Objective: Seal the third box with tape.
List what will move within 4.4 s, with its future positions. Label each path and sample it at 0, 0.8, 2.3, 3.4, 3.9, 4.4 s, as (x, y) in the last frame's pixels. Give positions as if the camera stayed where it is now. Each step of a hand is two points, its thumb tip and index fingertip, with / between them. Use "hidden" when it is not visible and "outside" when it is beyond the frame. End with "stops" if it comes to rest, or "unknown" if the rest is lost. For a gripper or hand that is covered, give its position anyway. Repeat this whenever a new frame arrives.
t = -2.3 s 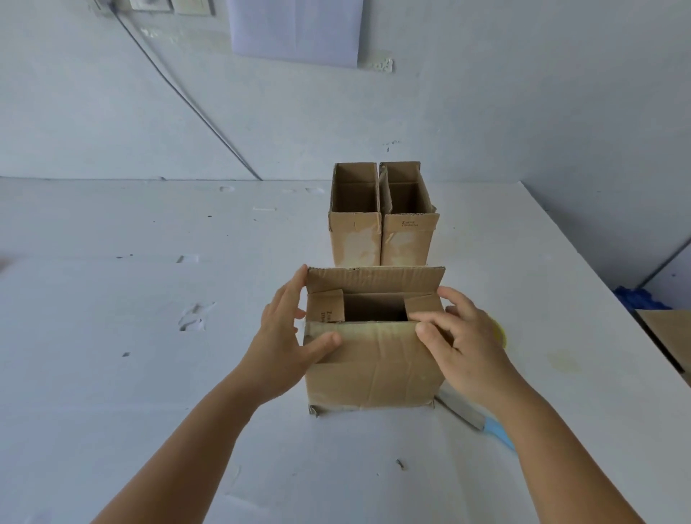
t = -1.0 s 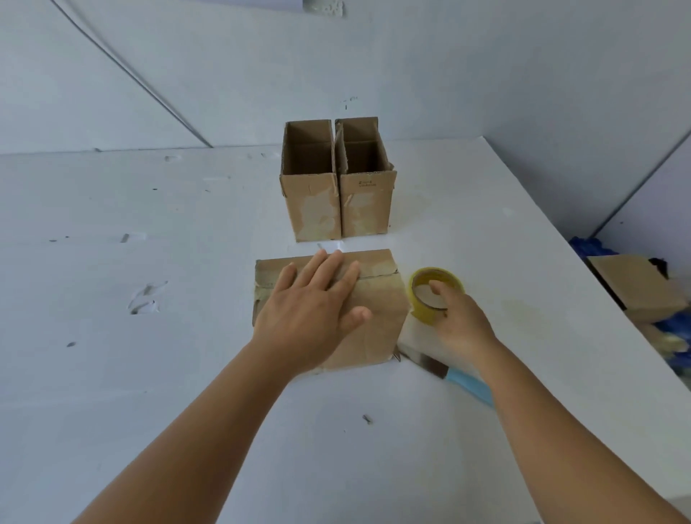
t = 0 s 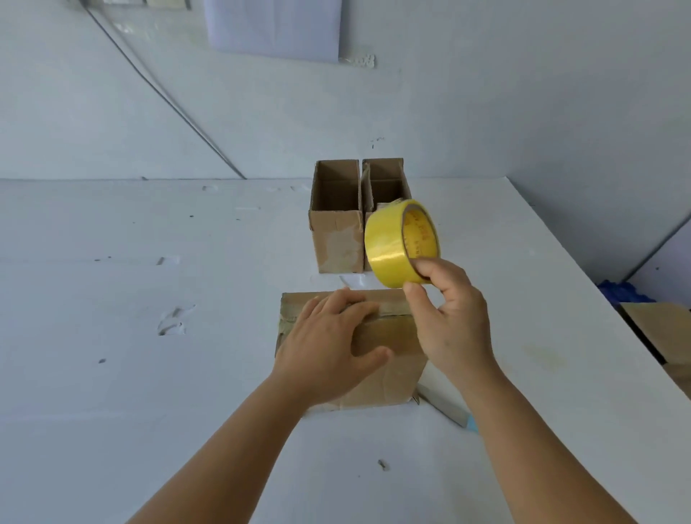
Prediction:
brown cardboard box: (354, 346) (334, 369) stops
yellow tape roll: (402, 243) (350, 268) (358, 295) (343, 314) (360, 302) (356, 301)
left hand: (393, 346)/(383, 297) (317, 246)/(328, 239) (302, 302)/(307, 306) (284, 312)/(285, 312) (266, 292)/(254, 286) (270, 306)/(258, 311)
right hand: (411, 280)/(405, 264) (374, 304)/(362, 282) (378, 291)/(381, 276) (348, 318)/(367, 309) (382, 294)/(383, 294) (375, 291)/(386, 284)

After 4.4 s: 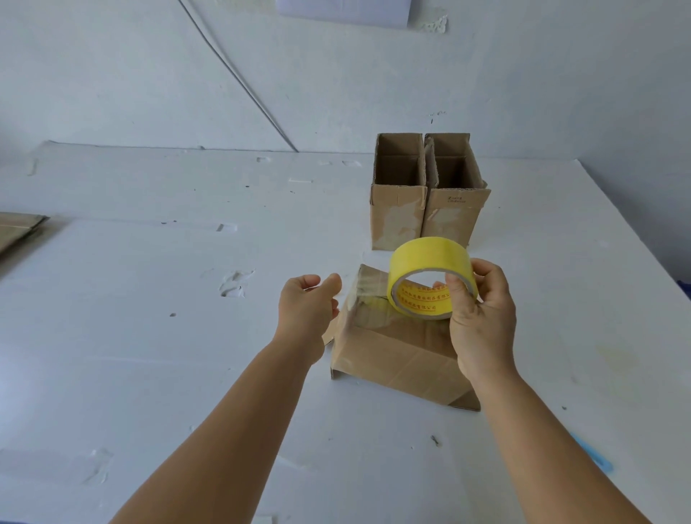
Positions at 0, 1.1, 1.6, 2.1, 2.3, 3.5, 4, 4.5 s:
brown cardboard box: (405, 344) (395, 345) (382, 355) (385, 352) (385, 351) (378, 344) (385, 344) (389, 347)
yellow tape roll: (432, 278) (405, 282) (375, 296) (465, 311) (487, 322) (479, 345) (488, 343) (531, 351)
left hand: (336, 277)/(323, 282) (377, 314)/(356, 270) (352, 375)/(340, 273) (354, 378)/(353, 291) (353, 377)/(354, 292) (450, 371)/(433, 284) (461, 377)/(449, 284) (469, 330)/(473, 288)
right hand: (448, 270)/(461, 264) (419, 275)/(428, 275) (371, 294)/(383, 269) (437, 270)/(435, 274) (445, 291)/(446, 294) (438, 316)/(445, 322) (494, 322)/(489, 324) (505, 332)/(502, 330)

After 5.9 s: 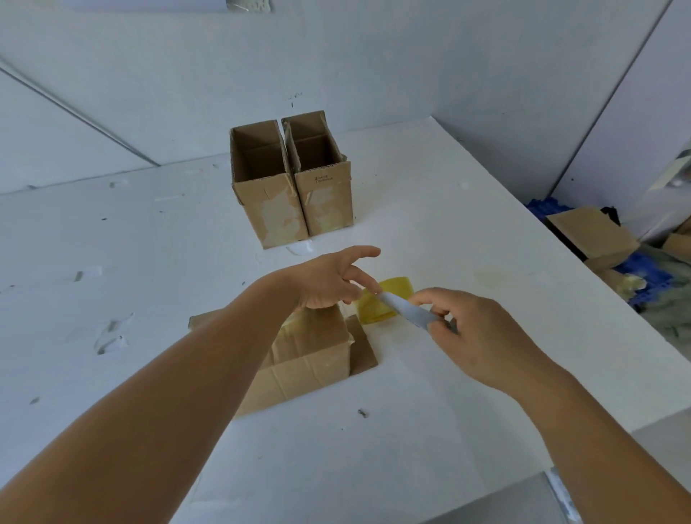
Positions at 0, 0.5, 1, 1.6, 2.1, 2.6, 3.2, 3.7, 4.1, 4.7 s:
brown cardboard box: (289, 354) (287, 356) (288, 355) (286, 353) (283, 354) (283, 352) (275, 351) (263, 357) (250, 373) (190, 368)
yellow tape roll: (385, 299) (387, 295) (384, 299) (401, 293) (443, 283) (426, 294) stops
knife with blue handle: (432, 321) (431, 362) (447, 347) stops
left hand: (357, 296)/(380, 254) (361, 297)/(374, 236) (362, 292)/(374, 237) (360, 295)/(381, 235) (354, 286)/(373, 228) (341, 287)/(372, 228) (305, 316)/(302, 326) (307, 343)/(305, 312) (230, 365)/(189, 335) (177, 377)/(90, 338)
right hand: (435, 318)/(408, 305) (389, 351)/(368, 345) (402, 314)/(410, 308) (391, 286)/(406, 273) (439, 293)/(432, 258) (365, 291)/(367, 311) (346, 315)/(352, 337) (343, 298)/(337, 287) (329, 322)/(324, 340) (314, 291)/(285, 300)

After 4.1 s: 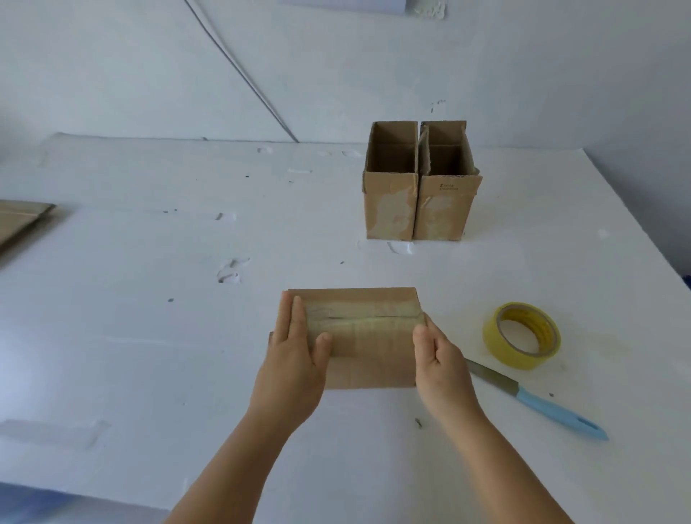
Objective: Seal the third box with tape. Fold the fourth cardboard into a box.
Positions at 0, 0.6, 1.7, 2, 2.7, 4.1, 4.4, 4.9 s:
brown cardboard box: (354, 337) (331, 305) (318, 202) (334, 191) (346, 180) (334, 185) stops
left hand: (324, 327)/(297, 289) (285, 319)/(235, 264) (285, 235)/(291, 214) (301, 241)/(310, 220) (315, 235)/(316, 203) outside outside outside
right hand: (418, 323)/(409, 338) (422, 288)/(387, 288) (336, 242)/(336, 211) (346, 249)/(357, 218) (346, 239)/(365, 209) (45, 394)/(60, 347) outside outside

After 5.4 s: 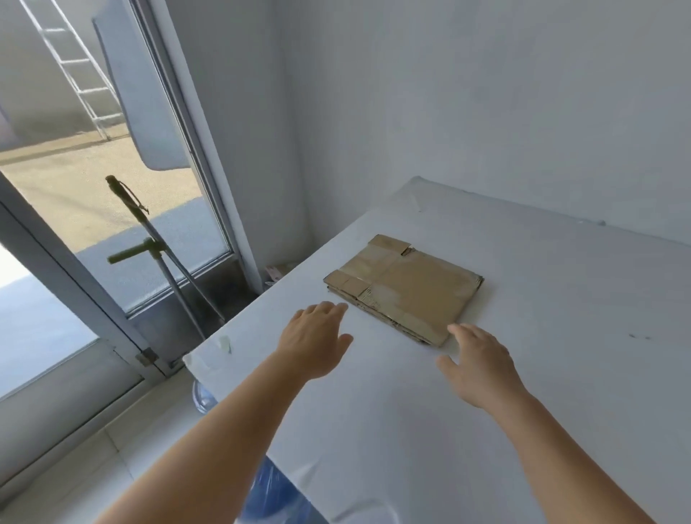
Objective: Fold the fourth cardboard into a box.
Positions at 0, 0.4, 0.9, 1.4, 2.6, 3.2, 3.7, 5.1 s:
brown cardboard box: (404, 287) (404, 287) (412, 286) (498, 347) outside outside hidden hidden
left hand: (352, 327)/(347, 294) (350, 282)/(345, 261) (354, 277)/(355, 254) (428, 348)/(430, 310) outside unknown
right hand: (440, 348)/(452, 318) (426, 328)/(456, 309) (430, 322)/(464, 310) (543, 431)/(595, 414) unknown

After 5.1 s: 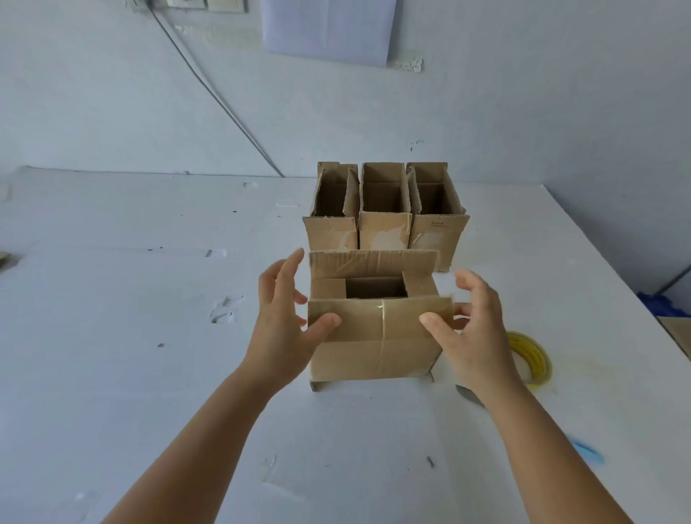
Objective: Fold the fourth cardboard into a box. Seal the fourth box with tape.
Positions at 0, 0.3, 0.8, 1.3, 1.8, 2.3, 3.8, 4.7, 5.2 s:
yellow tape roll: (524, 361) (524, 361) (524, 361) (524, 361) (514, 362) (484, 299) (386, 298) (369, 303) (372, 304)
brown cardboard box: (375, 322) (374, 330) (365, 340) (382, 350) (381, 350) (382, 352) (374, 360) stops
left hand: (337, 315)/(307, 250) (340, 312)/(341, 270) (393, 361)/(402, 294) (415, 372)/(413, 305) (414, 373)/(412, 305) (396, 339)/(394, 299) (343, 300)/(342, 315) (296, 320)/(297, 326) (304, 326)/(303, 333)
right hand: (424, 312)/(449, 269) (413, 311)/(413, 259) (404, 335)/(403, 300) (462, 339)/(458, 309) (520, 390)/(499, 378) (475, 321)/(475, 321) (391, 303)/(410, 278) (388, 305)/(390, 285) (386, 303)/(390, 285)

